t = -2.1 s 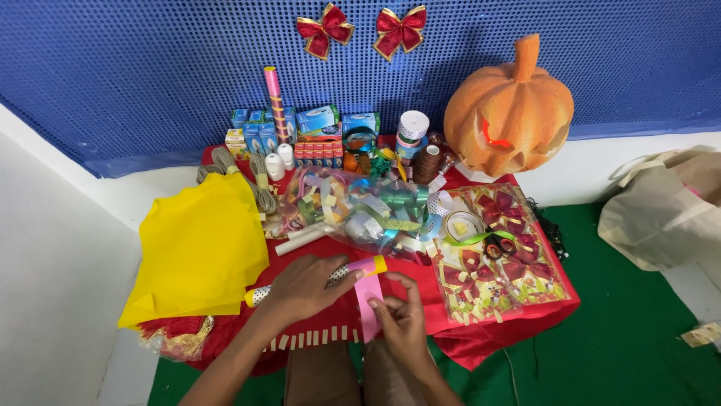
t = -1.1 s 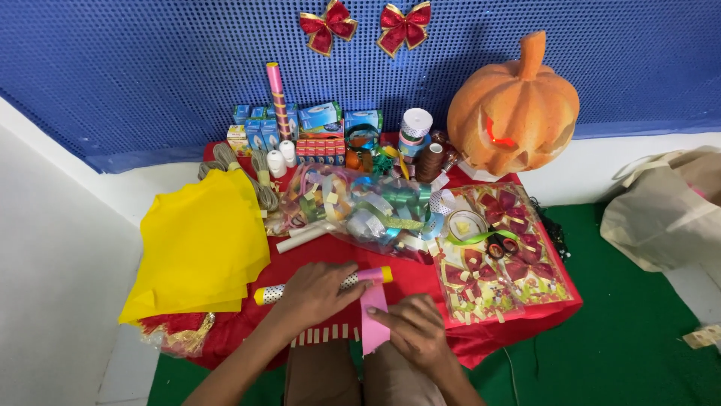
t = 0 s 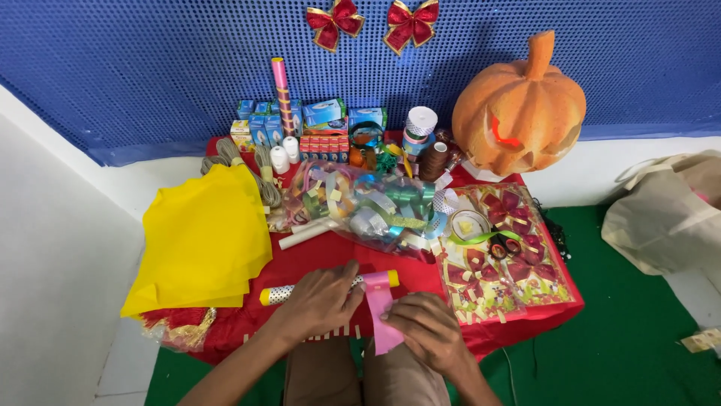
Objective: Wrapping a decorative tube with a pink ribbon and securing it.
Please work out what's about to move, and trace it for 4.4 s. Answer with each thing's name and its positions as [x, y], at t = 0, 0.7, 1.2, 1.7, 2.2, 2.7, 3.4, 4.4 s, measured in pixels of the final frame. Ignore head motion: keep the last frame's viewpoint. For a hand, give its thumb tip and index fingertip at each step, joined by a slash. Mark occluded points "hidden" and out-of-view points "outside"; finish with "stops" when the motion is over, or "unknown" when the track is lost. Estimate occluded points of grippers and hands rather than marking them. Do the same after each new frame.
polka-dot tube with yellow ends: [329, 288] [336, 297] [340, 306] [338, 309] [336, 309] [331, 304] [326, 288] [330, 295]
pink ribbon strip: [383, 314] [395, 288] [398, 294] [394, 307] [394, 313] [378, 312] [369, 282] [369, 274]
left hand: [364, 287]/[358, 266] [374, 300]/[368, 289] [385, 317]/[366, 302] [380, 327]/[364, 308] [381, 335]/[362, 309] [373, 324]/[352, 308] [360, 291]/[348, 277] [365, 287]/[348, 281]
right hand: [390, 331]/[385, 317] [401, 282]/[396, 274] [408, 273]/[407, 269] [406, 287]/[396, 282] [405, 295]/[394, 295] [399, 314]/[392, 303] [388, 289]/[382, 289] [386, 284]/[382, 270]

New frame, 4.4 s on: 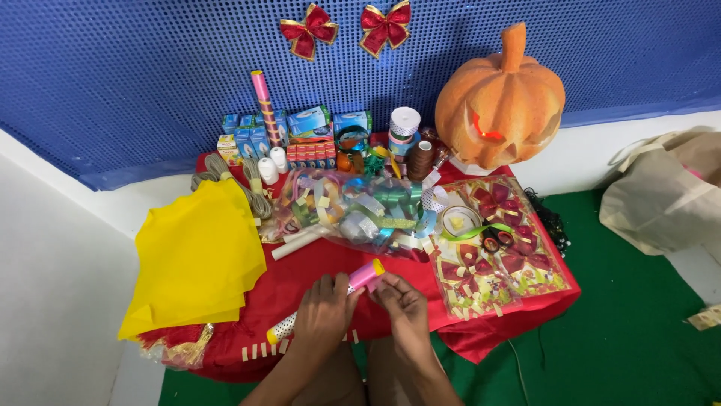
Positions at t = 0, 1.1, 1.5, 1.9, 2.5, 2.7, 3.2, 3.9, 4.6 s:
polka-dot tube with yellow ends: [326, 301] [321, 305] [317, 306] [319, 306] [327, 312] [328, 312] [330, 314] [331, 328] [320, 327]
pink ribbon strip: [364, 277] [374, 301] [374, 307] [377, 308] [382, 306] [378, 297] [384, 292] [392, 298] [378, 311]
left hand: [360, 291]/[344, 286] [356, 300]/[348, 292] [348, 288]/[340, 274] [353, 289]/[347, 291] [364, 299]/[357, 285] [367, 302]/[359, 288] [371, 310]/[362, 293] [377, 335]/[360, 317] [363, 334]/[352, 308]
right hand: [380, 286]/[376, 273] [397, 328]/[400, 299] [397, 341]/[388, 335] [396, 342]/[391, 330] [399, 333]/[395, 320] [398, 319]/[391, 306] [393, 283]/[389, 275] [384, 271]/[385, 277] [370, 292]/[367, 282]

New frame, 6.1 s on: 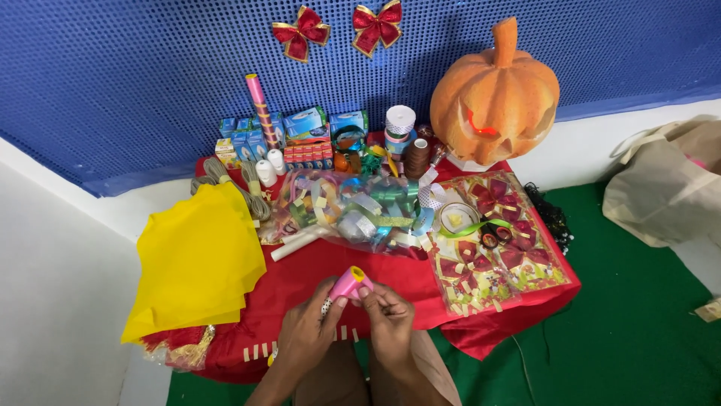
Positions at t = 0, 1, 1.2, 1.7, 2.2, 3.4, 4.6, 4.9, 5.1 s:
left hand: [342, 299]/[338, 281] [349, 295]/[337, 274] [347, 291]/[339, 275] [345, 294]/[332, 281] [350, 298]/[348, 285] [349, 285]/[350, 284] [343, 286]/[355, 277] [349, 286]/[339, 301] [349, 287]/[342, 302]
right hand: [362, 292]/[361, 277] [360, 309]/[365, 280] [354, 323]/[362, 282] [370, 323]/[360, 283] [363, 302]/[356, 278] [359, 288]/[359, 284] [355, 293]/[352, 291] [357, 300]/[355, 296] [359, 298]/[357, 294]

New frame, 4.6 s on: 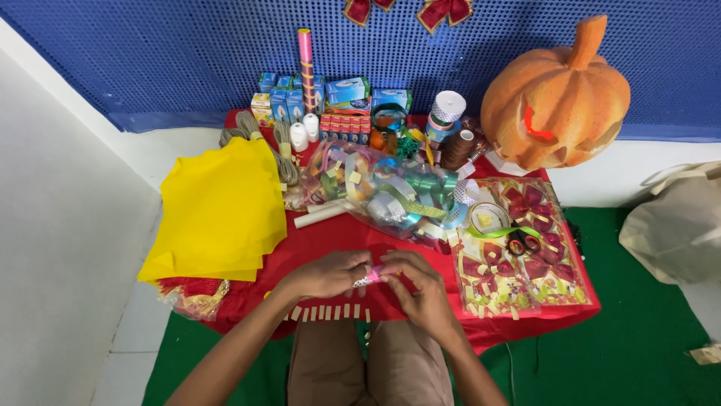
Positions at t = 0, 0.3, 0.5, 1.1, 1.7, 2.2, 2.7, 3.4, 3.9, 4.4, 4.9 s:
polka-dot tube with yellow ends: [330, 285] [329, 285] [330, 283] [331, 289] [335, 286] [335, 284] [321, 279] [313, 275] [309, 280] [320, 290] [322, 292]
pink ribbon strip: [375, 275] [375, 275] [376, 275] [384, 278] [387, 279] [386, 276] [372, 268] [366, 268] [367, 291] [373, 312] [374, 315]
small beige tape strip: [367, 315] [367, 315] [367, 315] [367, 315] [367, 315] [367, 315] [367, 315] [368, 315] [399, 312] [386, 312] [383, 311]
left hand: [365, 265]/[376, 258] [373, 267]/[360, 280] [374, 268]/[363, 282] [386, 287]/[376, 273] [382, 284]/[380, 267] [387, 283]/[378, 264] [372, 270]/[364, 263] [364, 272]/[357, 258] [367, 288]/[348, 291] [376, 300]/[346, 310] [381, 302]/[349, 313]
right hand: [382, 275]/[379, 272] [383, 282]/[381, 278] [384, 281]/[382, 277] [387, 280]/[391, 266] [394, 283]/[389, 270] [394, 278]/[390, 270] [407, 307]/[400, 306] [370, 321]/[368, 324] [406, 314]/[406, 313] [389, 315]/[388, 314] [387, 318]/[387, 320]

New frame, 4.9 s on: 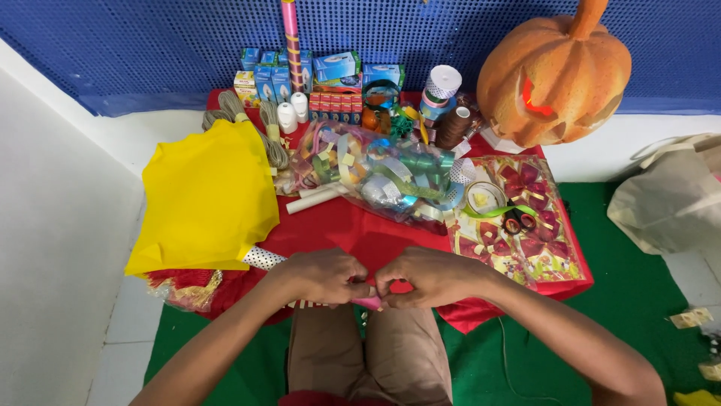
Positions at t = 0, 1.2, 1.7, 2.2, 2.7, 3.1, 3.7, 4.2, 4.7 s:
pink ribbon strip: [370, 301] [372, 304] [375, 296] [377, 292] [375, 288] stops
left hand: [377, 287]/[344, 300] [383, 293]/[353, 304] [384, 319]/[361, 298] [385, 308]/[359, 293] [383, 300]/[363, 282] [380, 295]/[360, 277] [380, 295]/[364, 273] stops
right hand: [383, 304]/[383, 306] [387, 313]/[389, 287] [390, 315]/[395, 287] [394, 300]/[384, 282] [387, 290]/[387, 280] [389, 281]/[386, 276] [392, 284]/[383, 272] [402, 268]/[383, 267] [390, 273]/[382, 274]

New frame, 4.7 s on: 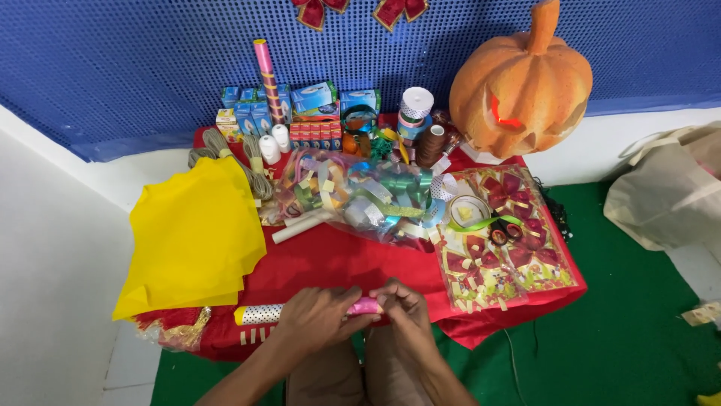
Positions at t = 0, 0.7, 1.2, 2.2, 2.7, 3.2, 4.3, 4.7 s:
polka-dot tube with yellow ends: [310, 310] [309, 306] [312, 305] [314, 302] [313, 300] [305, 289] [295, 286] [306, 298]
pink ribbon strip: [365, 306] [363, 299] [365, 298] [370, 296] [368, 292] [360, 282] [350, 297] [355, 322]
small beige tape strip: hidden hidden hidden [343, 321] [343, 321] [343, 321] [368, 329] [365, 324]
left hand: [372, 319]/[356, 293] [370, 309]/[357, 289] [367, 307]/[355, 297] [362, 292]/[347, 304] [361, 293]/[357, 284] [354, 283]/[349, 274] [347, 292]/[317, 300] [357, 310]/[331, 319]
right hand: [379, 294]/[371, 296] [371, 304]/[367, 290] [374, 296]/[370, 289] [369, 294]/[365, 286] [371, 291]/[365, 283] [358, 340]/[354, 336] [378, 331]/[378, 331] [366, 321]/[369, 319]

